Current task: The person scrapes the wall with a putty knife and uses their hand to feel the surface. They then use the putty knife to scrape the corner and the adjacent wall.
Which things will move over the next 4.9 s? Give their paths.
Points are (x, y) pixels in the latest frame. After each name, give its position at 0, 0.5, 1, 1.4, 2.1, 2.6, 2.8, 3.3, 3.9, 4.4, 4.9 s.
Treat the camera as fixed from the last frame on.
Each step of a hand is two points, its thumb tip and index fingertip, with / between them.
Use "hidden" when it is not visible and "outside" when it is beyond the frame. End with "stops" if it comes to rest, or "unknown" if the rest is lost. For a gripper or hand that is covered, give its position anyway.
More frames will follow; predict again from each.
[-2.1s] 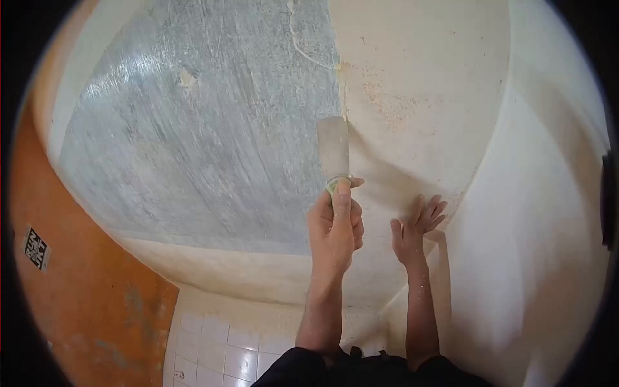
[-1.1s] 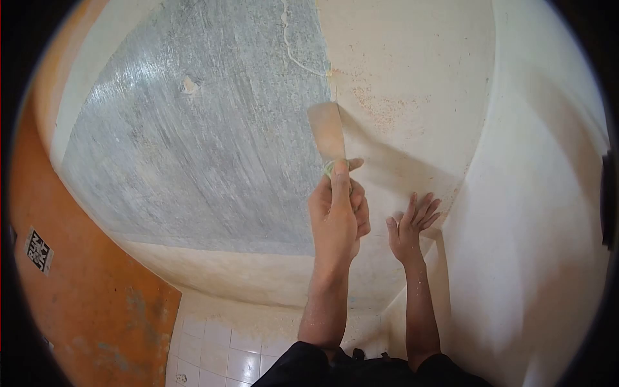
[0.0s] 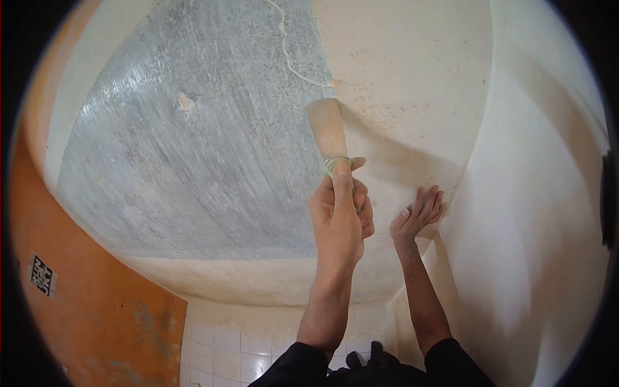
putty knife with green handle: (335, 152) (322, 153) (329, 202) (334, 194) (335, 177) (340, 167) (338, 161) (336, 146) (331, 140) (340, 222) (344, 218)
left hand: (343, 164)/(361, 164) (329, 166)/(347, 162) (318, 213)/(346, 210) (324, 205)/(352, 202) (328, 190)/(356, 187) (332, 179)/(363, 174) (330, 171)/(361, 168) (332, 157)/(360, 152) (322, 155)/(351, 151) (335, 230)/(353, 222) (342, 228)/(356, 220)

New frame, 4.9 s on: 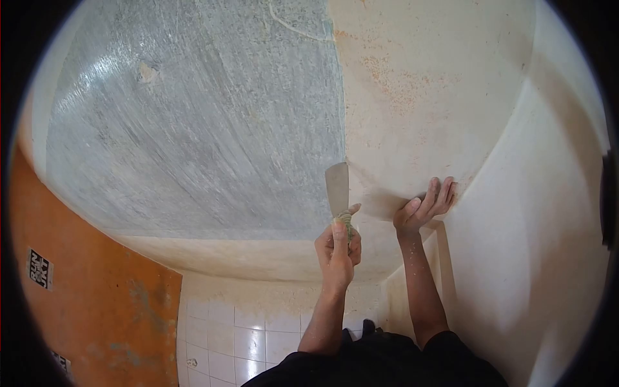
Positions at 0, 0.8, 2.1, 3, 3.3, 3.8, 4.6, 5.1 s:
putty knife with green handle: (340, 207) hidden (339, 181) (334, 145) (333, 147) (325, 119) (335, 212) (339, 211)

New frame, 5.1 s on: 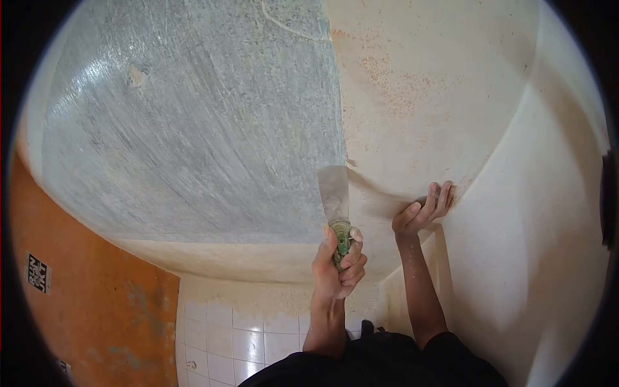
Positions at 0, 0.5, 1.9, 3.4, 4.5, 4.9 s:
putty knife with green handle: (338, 216) (337, 210) (337, 200) (333, 161) (329, 150) (324, 133)
left hand: (321, 229)/(357, 234) (318, 224)/(359, 232) (320, 210)/(361, 221) (312, 182)/(358, 197) (303, 156)/(354, 182) (304, 145)/(354, 171)

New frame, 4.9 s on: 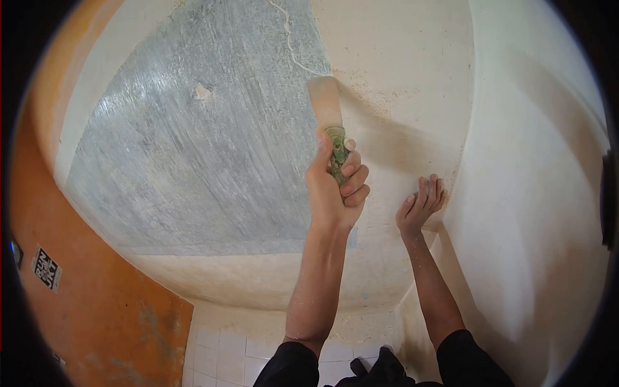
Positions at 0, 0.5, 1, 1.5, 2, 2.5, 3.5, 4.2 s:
putty knife with green handle: (331, 126) (330, 125) (328, 123) (329, 123) (324, 97) (328, 104) (324, 220) (338, 235)
left hand: (320, 134)/(350, 146) (320, 134)/(349, 146) (314, 128)/(342, 142) (318, 124)/(347, 138) (315, 107)/(345, 123) (318, 111)/(348, 127) (317, 225)/(340, 226) (318, 245)/(325, 241)

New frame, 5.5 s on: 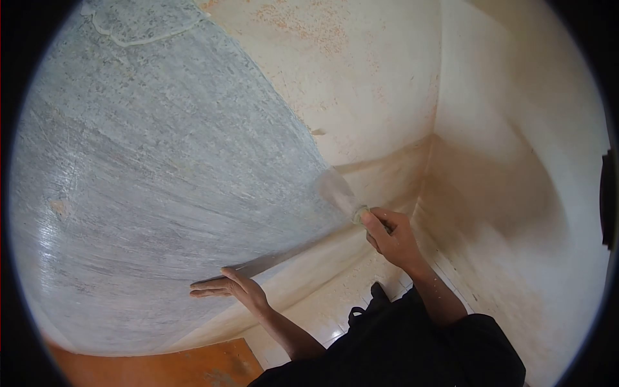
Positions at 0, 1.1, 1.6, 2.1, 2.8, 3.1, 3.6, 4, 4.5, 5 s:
putty knife with green handle: (353, 207) (352, 209) (342, 203) (340, 194) (340, 197) (335, 185) (336, 183) (332, 191) (338, 162) (360, 213)
right hand: (366, 217)/(362, 231) (368, 217)/(366, 238) (360, 213)/(359, 235) (360, 206)/(355, 229) (354, 205)/(348, 231) (354, 200)/(349, 228) (355, 196)/(347, 218) (349, 199)/(344, 218) (352, 181)/(346, 194) (367, 224)/(369, 237)

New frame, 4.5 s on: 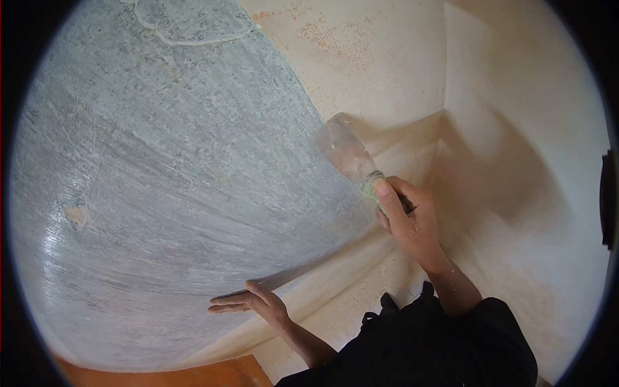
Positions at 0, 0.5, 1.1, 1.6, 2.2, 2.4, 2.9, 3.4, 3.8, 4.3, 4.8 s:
putty knife with green handle: (364, 172) (377, 223) (375, 217) (376, 222) (367, 227) stops
left hand: (247, 284)/(212, 300) (248, 282)/(213, 301) (252, 279)/(211, 301) (274, 270)/(233, 292) unknown
right hand: (379, 190)/(371, 203) (384, 233)/(386, 246) (379, 228)/(384, 233) (380, 236)/(380, 240) (377, 235)/(380, 253) (378, 233)/(384, 253) stops

